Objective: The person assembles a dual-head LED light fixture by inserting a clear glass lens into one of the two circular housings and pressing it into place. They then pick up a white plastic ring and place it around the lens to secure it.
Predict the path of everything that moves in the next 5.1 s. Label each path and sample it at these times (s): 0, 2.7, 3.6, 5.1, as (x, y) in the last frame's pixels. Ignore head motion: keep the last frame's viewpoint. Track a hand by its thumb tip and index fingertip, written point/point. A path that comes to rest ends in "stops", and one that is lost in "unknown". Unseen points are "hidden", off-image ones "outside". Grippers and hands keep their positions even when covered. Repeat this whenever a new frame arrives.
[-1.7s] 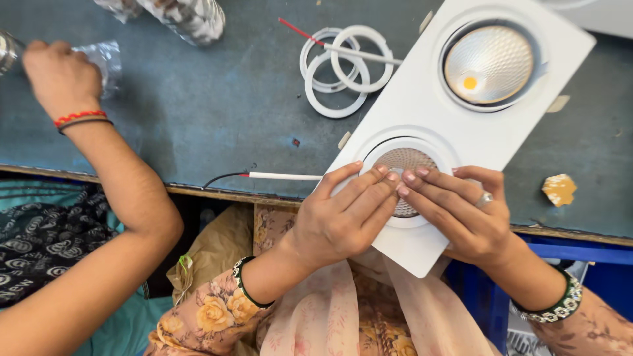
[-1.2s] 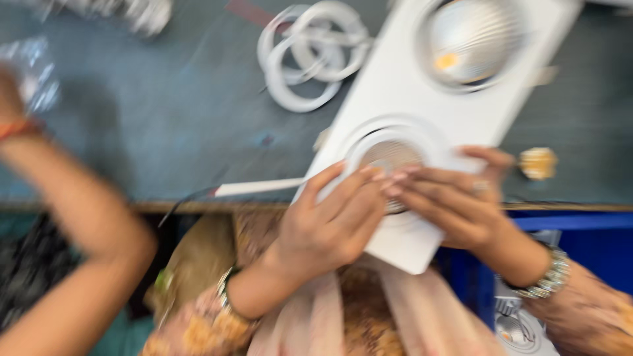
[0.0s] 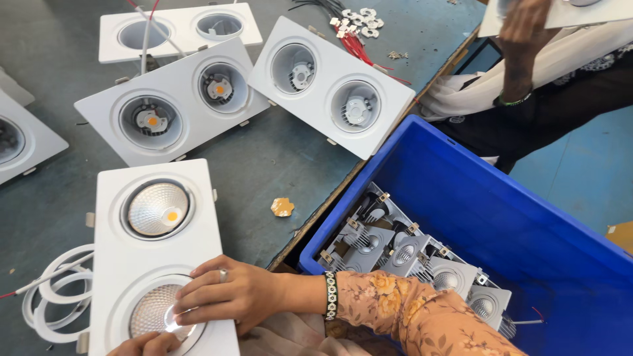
white dual-head LED light fixture: (158, 265) (168, 266) (196, 249) (184, 249)
white plastic retaining ring: (163, 316) (184, 300) (212, 303) (193, 293)
left hand: (176, 321)/(176, 304) (213, 302)/(211, 279) (225, 321)/(225, 319) (197, 329)/(192, 300)
right hand: (202, 331)/(176, 324) (413, 80)/(410, 93) (164, 314)/(115, 230) (252, 312)/(203, 282)

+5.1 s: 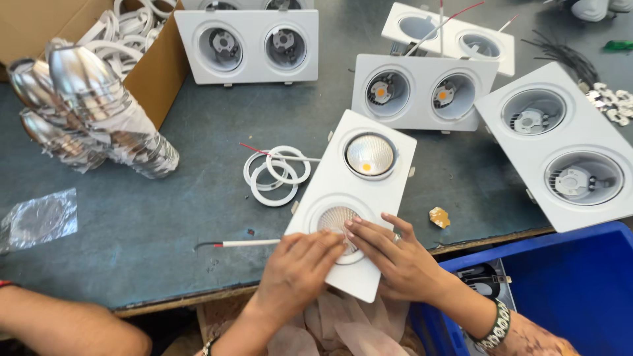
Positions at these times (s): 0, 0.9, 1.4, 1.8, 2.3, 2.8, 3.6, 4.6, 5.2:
white dual-head LED light fixture: (354, 198) (348, 194) (362, 198) (367, 200) (366, 199) (352, 193) (350, 191) (342, 187) (341, 193)
white plastic retaining ring: (339, 232) (333, 232) (348, 234) (351, 238) (351, 240) (334, 231) (333, 227) (326, 214) (325, 230)
left hand: (329, 259)/(339, 237) (324, 259)/(331, 240) (327, 274)/(343, 233) (329, 256)/(340, 236) (334, 261)/(342, 248) (324, 249)/(333, 227) (324, 261)/(334, 236) (350, 234)/(342, 198) (348, 266)/(343, 209)
right hand: (364, 280)/(351, 231) (347, 257)/(342, 240) (371, 262)/(366, 237) (366, 256)/(361, 236) (360, 262)/(361, 233) (349, 251)/(339, 230) (354, 257)/(345, 228) (362, 214)/(360, 188) (361, 224)/(359, 199)

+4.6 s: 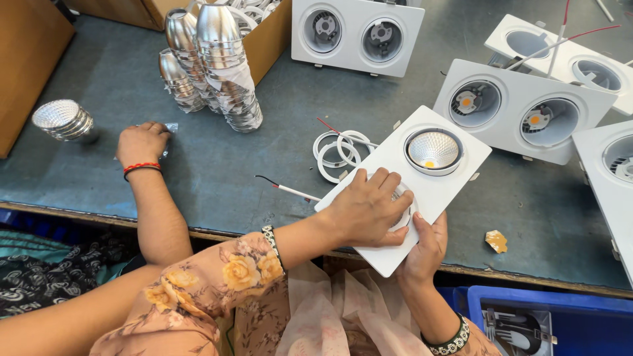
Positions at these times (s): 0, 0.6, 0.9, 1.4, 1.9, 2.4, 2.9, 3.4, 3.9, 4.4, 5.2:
white dual-head LED light fixture: (405, 185) (403, 191) (405, 192) (405, 189) (397, 188) (396, 191) (400, 193) (401, 191) (395, 191) (392, 191) (400, 193)
white plastic retaining ring: (384, 206) (377, 221) (382, 222) (382, 220) (377, 221) (377, 223) (383, 225) (381, 223) (376, 225) (370, 225) (380, 226)
left hand: (402, 231)/(404, 195) (392, 261)/(399, 207) (386, 258)/(401, 203) (376, 248)/(391, 205) (361, 254)/(383, 188) (359, 258)/(407, 211) (367, 257)/(406, 218) (375, 257)/(386, 189) (373, 247)/(380, 196) (370, 209)/(373, 193) (361, 254)/(380, 232)
right hand: (418, 216)/(422, 192) (414, 226)/(418, 202) (414, 229)/(420, 204) (412, 222)/(418, 198) (410, 224)/(414, 198) (408, 226)/(411, 201) (416, 228)/(416, 204) (414, 228)/(415, 205) (411, 227)/(411, 203) (410, 227)/(409, 203) (416, 231)/(415, 207)

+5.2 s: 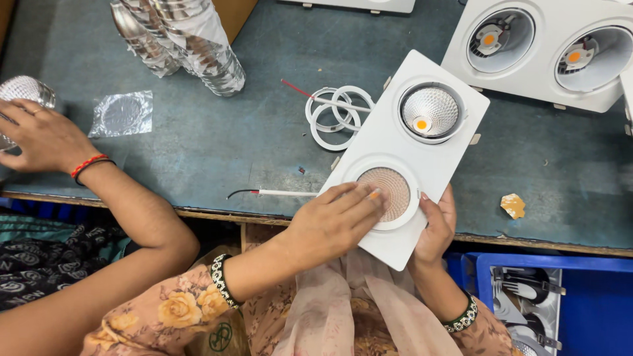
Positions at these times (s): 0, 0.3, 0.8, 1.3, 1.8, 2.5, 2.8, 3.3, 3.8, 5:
white plastic retaining ring: (383, 195) (382, 195) (392, 198) (381, 204) (377, 210) (378, 211) (375, 211) (375, 211) (378, 212) (387, 212)
left hand: (363, 226)/(382, 202) (363, 226)/(381, 203) (371, 227)/(390, 203) (358, 237)/(380, 208) (355, 246)/(377, 216) (355, 247)/(375, 219) (353, 248)/(375, 218) (352, 248)/(374, 217) (355, 251)/(377, 217) (354, 249)/(372, 221)
right hand: (424, 196)/(423, 169) (425, 197)/(424, 171) (501, 184)/(507, 149) (445, 165)/(439, 147) (440, 172)/(436, 153) (419, 174)/(418, 151) (416, 179)/(416, 155) (413, 193)/(412, 172) (381, 259)/(393, 221) (393, 250)/(398, 224)

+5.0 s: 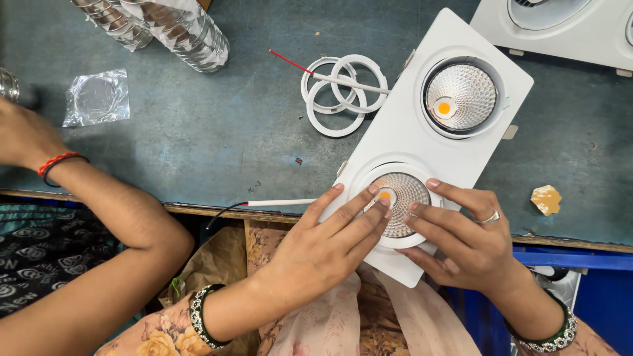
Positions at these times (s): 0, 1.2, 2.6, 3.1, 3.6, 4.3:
white plastic retaining ring: (398, 205) (399, 200) (400, 196) stops
left hand: (359, 247)/(379, 216) (372, 244)/(394, 217) (384, 232)/(402, 209) (387, 225)/(408, 197) (392, 228)/(408, 204) (392, 227)/(400, 209)
right hand: (403, 244)/(410, 218) (381, 149)/(401, 30) (374, 124)/(373, 55) (376, 106)/(371, 61) (341, 113)/(363, 26) (388, 283)/(413, 194)

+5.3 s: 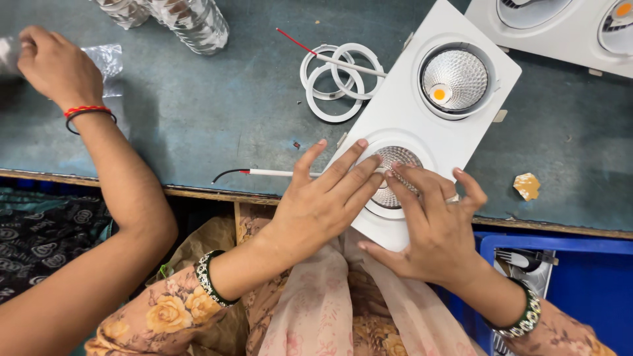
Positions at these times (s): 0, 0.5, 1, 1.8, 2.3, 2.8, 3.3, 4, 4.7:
white dual-head LED light fixture: (424, 129) (427, 131) (428, 133) (423, 135) (426, 137) (425, 132) (421, 127) (420, 125) (414, 119)
white plastic retaining ring: (394, 179) (396, 181) (396, 180) (391, 185) (396, 189) (394, 180) (390, 175) (382, 175) (374, 161)
left hand: (359, 198)/(376, 175) (361, 195)/(378, 172) (361, 197)/(373, 187) (354, 208)/(371, 184) (364, 207)/(373, 197) (363, 203)/(371, 196) (366, 218)/(373, 184) (463, 80)/(474, 33) (456, 52)/(457, 10)
right hand: (364, 242)/(394, 178) (379, 216)/(398, 193) (384, 244)/(398, 196) (400, 219)/(398, 191) (389, 223)/(392, 196) (388, 218)/(392, 195) (387, 219)/(388, 190) (383, 214)/(384, 188) (377, 207)/(376, 177)

